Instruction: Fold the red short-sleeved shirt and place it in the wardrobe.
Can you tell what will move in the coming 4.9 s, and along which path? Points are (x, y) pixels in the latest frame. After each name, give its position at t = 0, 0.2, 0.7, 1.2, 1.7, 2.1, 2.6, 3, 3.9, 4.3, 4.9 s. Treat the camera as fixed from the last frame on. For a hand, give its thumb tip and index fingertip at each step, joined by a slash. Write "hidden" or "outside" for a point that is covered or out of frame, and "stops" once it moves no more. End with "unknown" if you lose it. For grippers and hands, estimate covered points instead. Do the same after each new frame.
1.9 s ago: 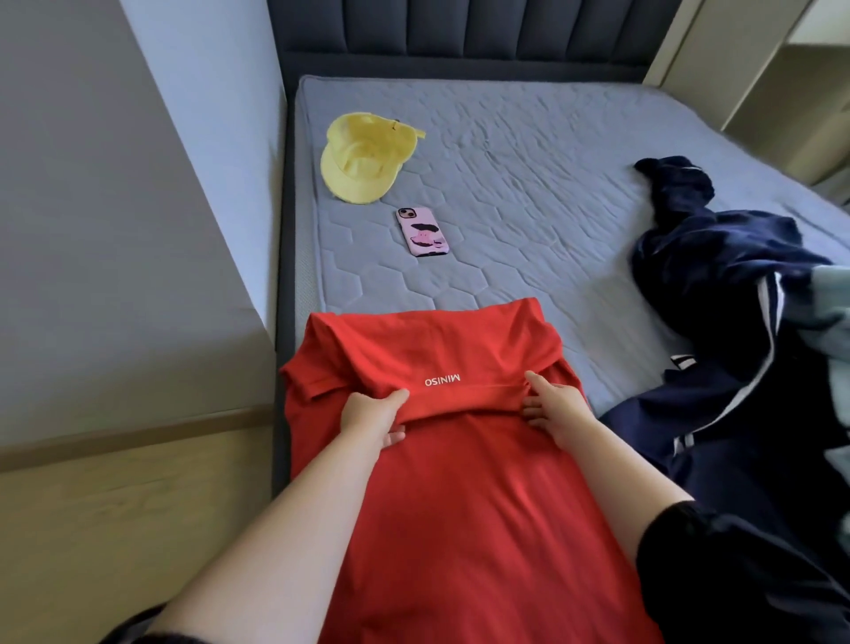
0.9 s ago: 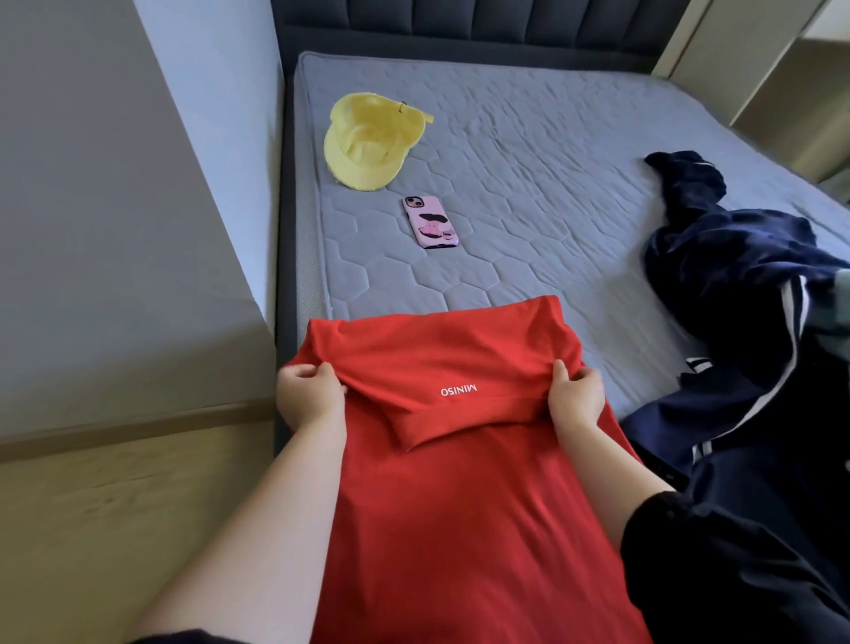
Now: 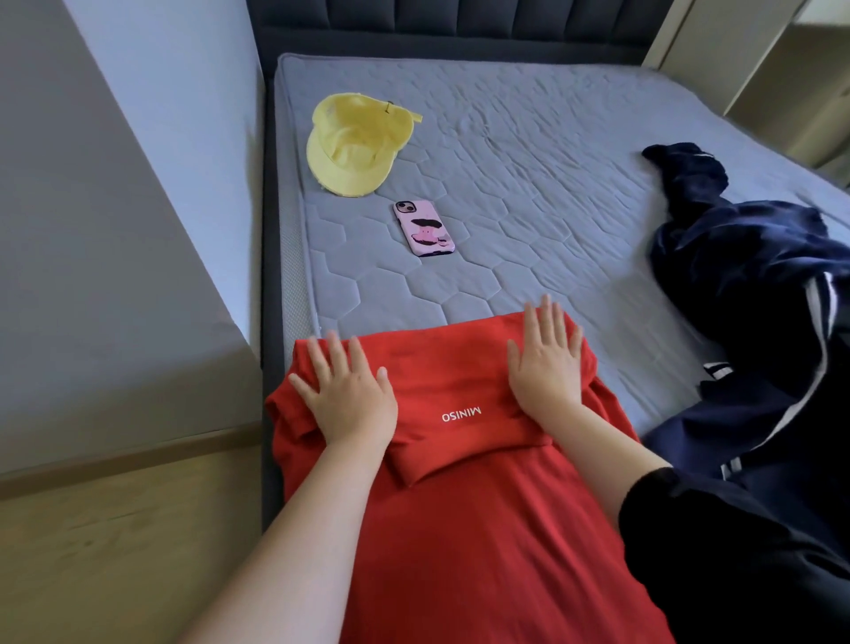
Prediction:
red short-sleeved shirt: (467, 485) (464, 485) (450, 488) (452, 494) (447, 499) (454, 505) (454, 511) (452, 510) (465, 529) (466, 525) (464, 489)
left hand: (377, 365)/(349, 335) (394, 382)/(385, 345) (271, 372)/(280, 360) (312, 341)/(320, 348) (338, 352)/(336, 355) (348, 344)/(348, 354) (344, 360)/(353, 371) (339, 378)/(340, 388) (292, 389)/(286, 397) (380, 427)/(380, 383) (372, 379)/(355, 345)
right hand: (512, 340)/(535, 307) (453, 383)/(453, 343) (436, 368)/(454, 352) (351, 405)/(363, 398) (370, 380)/(382, 384) (420, 411)/(407, 396) (417, 380)/(412, 388) (385, 408)/(399, 397) (423, 466)/(422, 411) (440, 483)/(435, 429) (467, 364)/(478, 333)

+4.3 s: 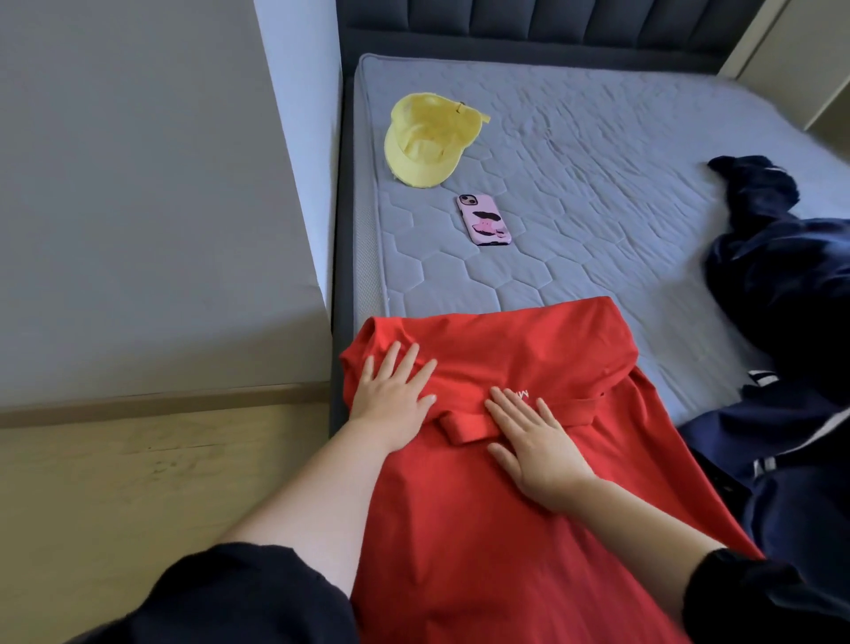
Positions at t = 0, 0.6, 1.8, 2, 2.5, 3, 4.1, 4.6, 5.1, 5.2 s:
red short-sleeved shirt: (505, 478) (503, 452) (507, 344) (497, 351) (491, 407) (489, 408) (500, 419) stops
left hand: (436, 386)/(438, 349) (431, 346)/(417, 316) (383, 181)/(398, 178) (363, 226)/(382, 213) (351, 444)/(367, 440) (353, 437)/(372, 430) (463, 489)/(467, 470) (500, 501)/(504, 443) stops
right hand: (485, 439)/(483, 394) (516, 343)/(528, 318) (615, 208)/(604, 195) (619, 239)/(606, 225) (634, 460)/(624, 453) (674, 497)/(655, 474) (660, 446)/(673, 480) (682, 434)/(661, 406) (680, 444)/(670, 435) (670, 446)/(664, 431)

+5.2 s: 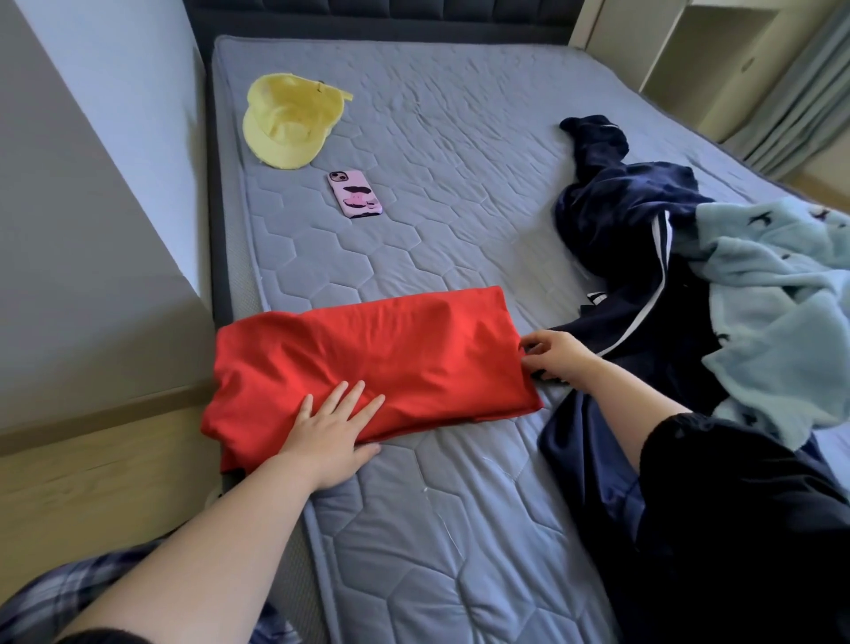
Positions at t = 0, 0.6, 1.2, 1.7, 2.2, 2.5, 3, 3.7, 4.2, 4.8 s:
red short-sleeved shirt: (376, 368) (374, 369) (375, 369) (376, 372) (375, 370) (413, 355) (428, 385) (436, 380) (469, 374) (474, 370)
left hand: (379, 440)/(382, 389) (379, 440)/(380, 389) (377, 439)/(378, 388) (378, 439)/(379, 389) (334, 427)/(380, 382) (378, 403)/(416, 365) (341, 406)/(333, 373) (303, 413)/(288, 415) (391, 363)/(405, 349) (362, 406)/(377, 396)
right hand: (520, 363)/(515, 352) (501, 360)/(508, 364) (512, 359)/(502, 346) (527, 360)/(520, 350) (513, 371)/(525, 390) (545, 315)/(553, 318) (424, 366)/(432, 325) (366, 374)/(376, 340) (474, 347)/(462, 350) (392, 344)/(404, 344)

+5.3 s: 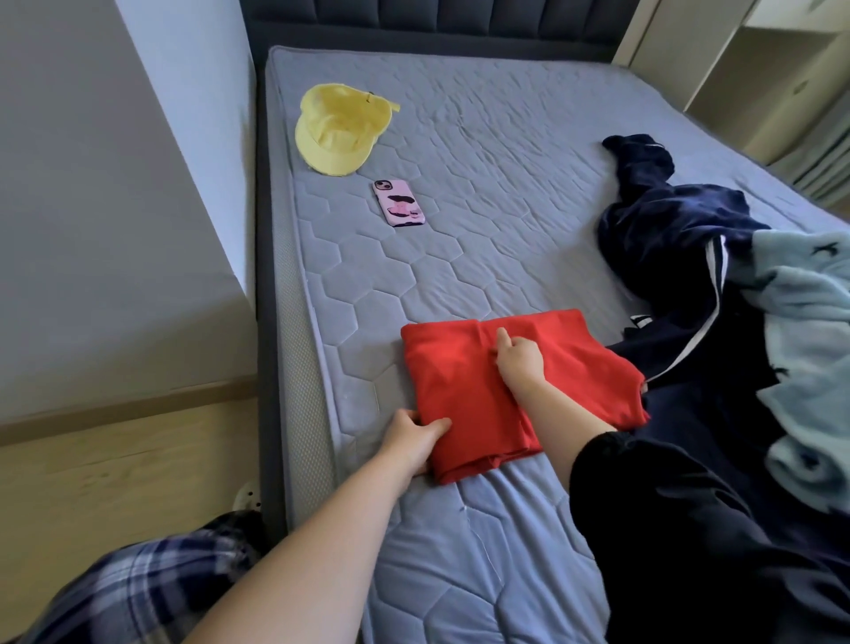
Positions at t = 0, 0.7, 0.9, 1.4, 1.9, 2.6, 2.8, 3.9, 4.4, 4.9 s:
red short-sleeved shirt: (518, 392) (439, 388) (441, 387) (448, 388) (432, 393) (443, 392) (441, 391) (498, 377) (498, 390) (447, 400)
left hand: (451, 419)/(429, 419) (339, 383)/(328, 387) (350, 385)/(334, 388) (372, 386)/(362, 389) (364, 403)/(359, 393) (341, 389)/(343, 399) (351, 393)/(349, 396) (438, 407)/(442, 373) (490, 404)/(481, 399) (414, 398)/(408, 358)
right hand: (496, 327)/(494, 359) (391, 361)/(404, 388) (389, 368)/(415, 383) (417, 380)/(428, 386) (358, 320)/(369, 304) (406, 377)/(412, 341) (417, 387)/(425, 347) (513, 345)/(510, 336) (526, 374)/(536, 380) (481, 414)/(486, 445)

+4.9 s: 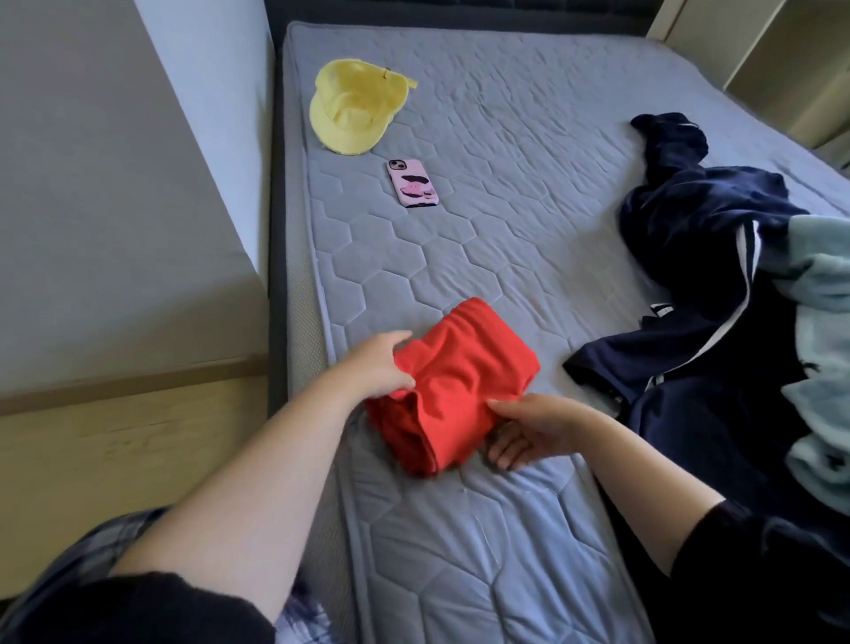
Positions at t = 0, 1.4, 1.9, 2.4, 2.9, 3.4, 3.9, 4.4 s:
red short-sleeved shirt: (452, 385) (416, 355) (106, 260) outside hidden hidden hidden hidden
left hand: (418, 381)/(413, 341) (379, 368)/(328, 357) (82, 301)/(180, 303) outside unknown
right hand: (485, 400)/(490, 431) (427, 307)/(425, 314) (92, 184)/(102, 206) outside unknown

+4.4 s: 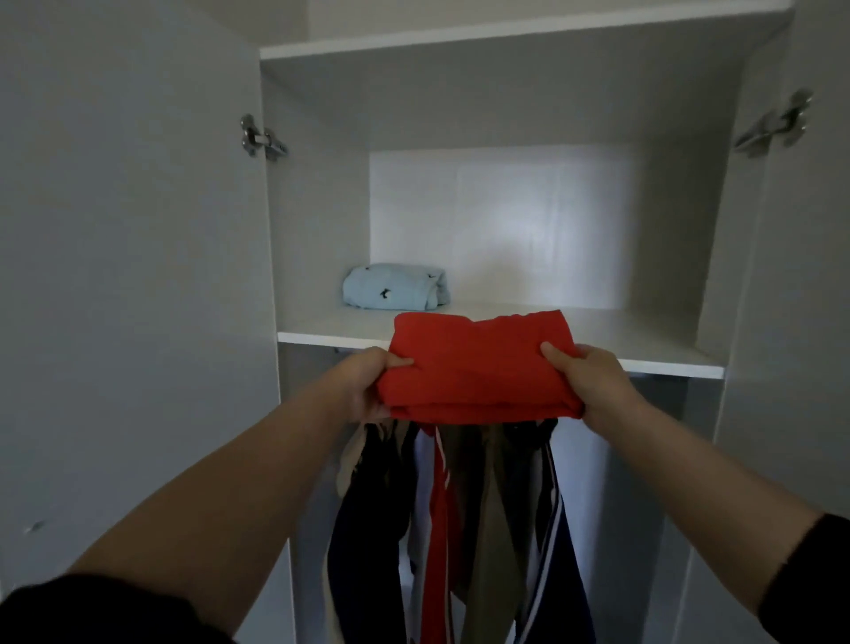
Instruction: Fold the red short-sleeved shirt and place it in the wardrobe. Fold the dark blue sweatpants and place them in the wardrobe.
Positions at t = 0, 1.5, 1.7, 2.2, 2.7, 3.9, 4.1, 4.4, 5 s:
red short-sleeved shirt: (481, 368) (362, 303) (361, 303) (353, 300) hidden hidden hidden hidden hidden
left hand: (419, 372)/(418, 371) (368, 301)/(370, 297) (369, 301)/(370, 300) (493, 294)/(502, 282) unknown
right hand: (541, 341)/(547, 348) (377, 307)/(384, 307) (375, 307)/(383, 304) (506, 288)/(519, 286) unknown

